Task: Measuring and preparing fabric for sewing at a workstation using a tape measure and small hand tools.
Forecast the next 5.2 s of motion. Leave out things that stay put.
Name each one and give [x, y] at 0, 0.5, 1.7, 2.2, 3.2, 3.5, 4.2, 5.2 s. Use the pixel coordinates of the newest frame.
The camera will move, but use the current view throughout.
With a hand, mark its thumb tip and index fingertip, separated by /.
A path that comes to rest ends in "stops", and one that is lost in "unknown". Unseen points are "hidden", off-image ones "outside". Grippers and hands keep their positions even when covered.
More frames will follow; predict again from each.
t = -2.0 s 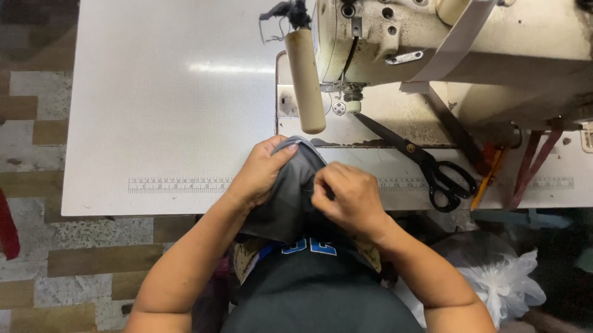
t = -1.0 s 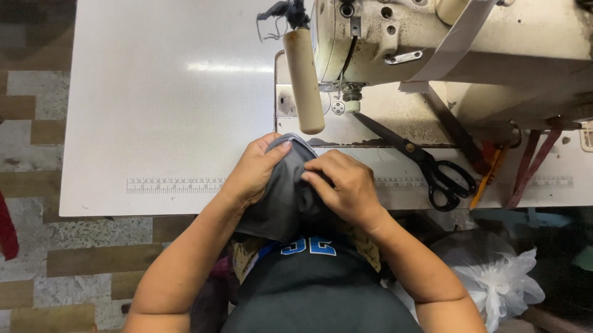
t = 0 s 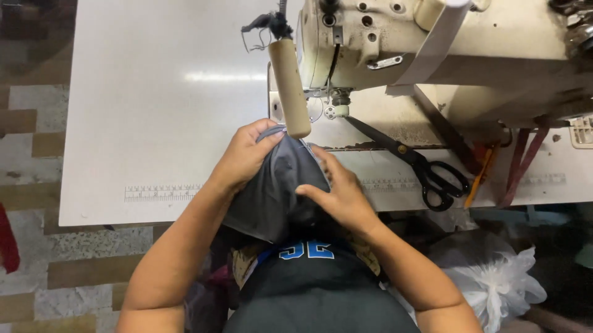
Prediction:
dark grey fabric garment: [278, 192] [244, 183] [262, 190] [275, 192] [263, 193] [248, 191] [262, 186] [259, 184]
left hand: [284, 132]/[289, 137] [264, 163]/[297, 174] [290, 186]/[290, 176] [278, 165]/[285, 164] [258, 150]/[264, 149] [223, 135]/[228, 131] [297, 190]/[284, 139] [296, 192]/[282, 138]
right hand: [296, 190]/[313, 147] [317, 180]/[301, 172] [313, 169]/[307, 168] [318, 163]/[319, 170] [311, 166]/[306, 173] [308, 193]/[307, 202] [325, 175]/[322, 167] [289, 162]/[289, 159]

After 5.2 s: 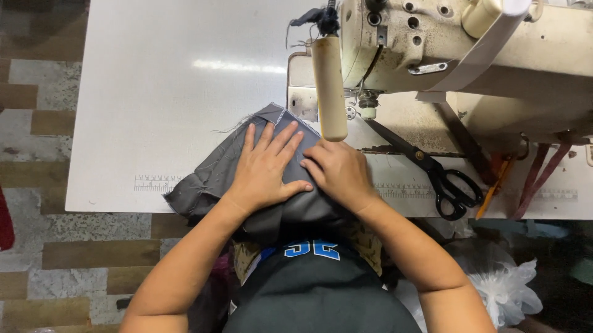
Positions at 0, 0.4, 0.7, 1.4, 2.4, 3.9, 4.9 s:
dark grey fabric garment: [273, 180] [274, 181] [274, 181] [277, 182] [242, 192] [263, 195] [248, 194]
black tailor scissors: [425, 161] [425, 161] [425, 161] [425, 161] [425, 161] [425, 161] [401, 193]
left hand: [310, 191]/[300, 135] [310, 192]/[301, 135] [310, 192]/[302, 135] [308, 191]/[298, 132] [312, 177]/[326, 181] [335, 185]/[308, 179] [308, 211]/[301, 202]
right hand: [306, 160]/[307, 157] [333, 173]/[339, 171] [318, 172]/[328, 172] [334, 176]/[346, 156] [345, 201]/[323, 200] [341, 169]/[340, 170] [337, 201]/[347, 195]

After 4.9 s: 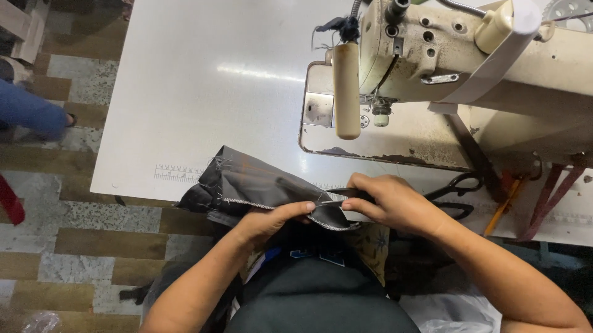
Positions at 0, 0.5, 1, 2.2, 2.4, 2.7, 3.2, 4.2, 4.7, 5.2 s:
dark grey fabric garment: [259, 190] [264, 192] [264, 192] [278, 190] [274, 188] [272, 189] [261, 186] [336, 209] [354, 221] [390, 230]
black tailor scissors: [408, 198] [389, 197] [413, 195] [435, 176] [431, 178] [419, 186] [420, 192] stops
left hand: [316, 210]/[310, 202] [316, 203]/[315, 198] [320, 214]/[316, 208] [320, 168]/[315, 155] [321, 167]/[319, 139] [325, 174]/[329, 163] [320, 185]/[318, 186] [301, 222]/[295, 198] [284, 221]/[282, 216] [221, 220]/[233, 205]
right hand: [344, 202]/[355, 197] [330, 200]/[339, 196] [347, 197]/[353, 194] [375, 144]/[383, 134] [376, 149]/[379, 136] [371, 154]/[372, 144] [320, 160]/[320, 144] [415, 176]/[414, 183] [452, 176]/[452, 173] [567, 221]/outside

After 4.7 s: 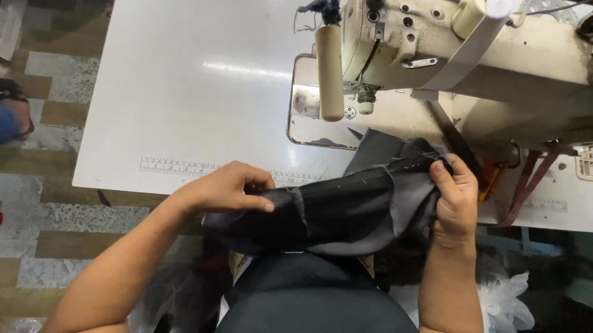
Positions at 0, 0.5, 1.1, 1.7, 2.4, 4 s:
dark grey fabric garment: [343, 208] [377, 215] [340, 198] [315, 209] [307, 214] [248, 170]
left hand: [274, 209]/[271, 205] [209, 204]/[222, 191] [235, 161]/[235, 155] [259, 154]/[261, 160] [273, 168]/[280, 173] unknown
right hand: [436, 162]/[435, 159] [543, 203]/[571, 187] [463, 178]/[475, 166] [391, 217]/[388, 196] [298, 196]/[298, 190] [369, 233]/[378, 226]

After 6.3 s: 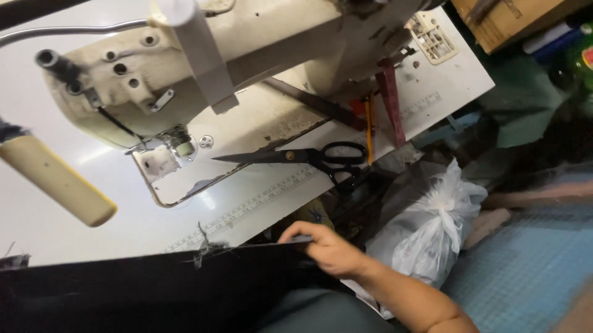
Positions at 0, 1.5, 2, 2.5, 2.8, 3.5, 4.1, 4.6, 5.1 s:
dark grey fabric garment: [158, 291] [226, 236] [217, 269] [220, 264] [219, 255] [228, 260] [206, 253] [189, 261] [185, 256]
pink tape measure: [390, 104] [359, 103] [199, 247] [398, 221] [330, 209] [221, 234] [255, 200] [249, 209] [270, 209]
right hand: [300, 249]/[284, 246] [360, 93]/[358, 84] [202, 240]/[188, 232] outside [564, 193]/[581, 182] [189, 202]/[184, 209] [271, 193]/[265, 183] [279, 208]/[274, 194] [232, 233]/[228, 232]

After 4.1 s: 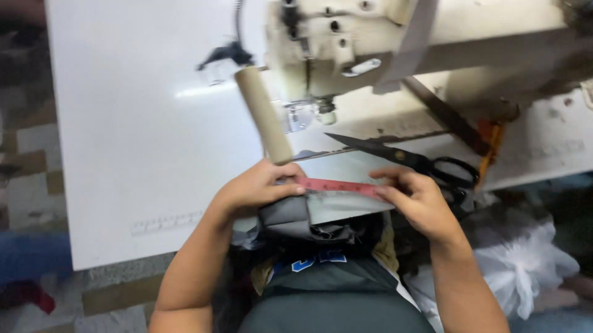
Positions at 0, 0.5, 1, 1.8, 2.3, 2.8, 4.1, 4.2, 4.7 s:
dark grey fabric garment: [296, 222] [278, 224] [280, 218] [302, 206] [297, 219] [284, 215] stops
pink tape measure: [341, 188] [328, 195] [353, 203] [396, 215] [293, 175] [291, 177] [289, 190] stops
left hand: [305, 189]/[305, 183] [286, 182]/[290, 178] [283, 176]/[289, 160] [281, 166]/[281, 156] [272, 172]/[273, 167] [264, 151]/[278, 167] [219, 152]/[227, 150] [219, 153]/[226, 151] [219, 164]/[223, 162]
right hand: [375, 188]/[369, 176] [378, 205]/[373, 189] [334, 214]/[328, 211] [339, 188]/[334, 184] [302, 180]/[301, 178] [298, 180]/[295, 173] [356, 226]/[353, 221] [355, 225]/[353, 218] [363, 215]/[361, 209]

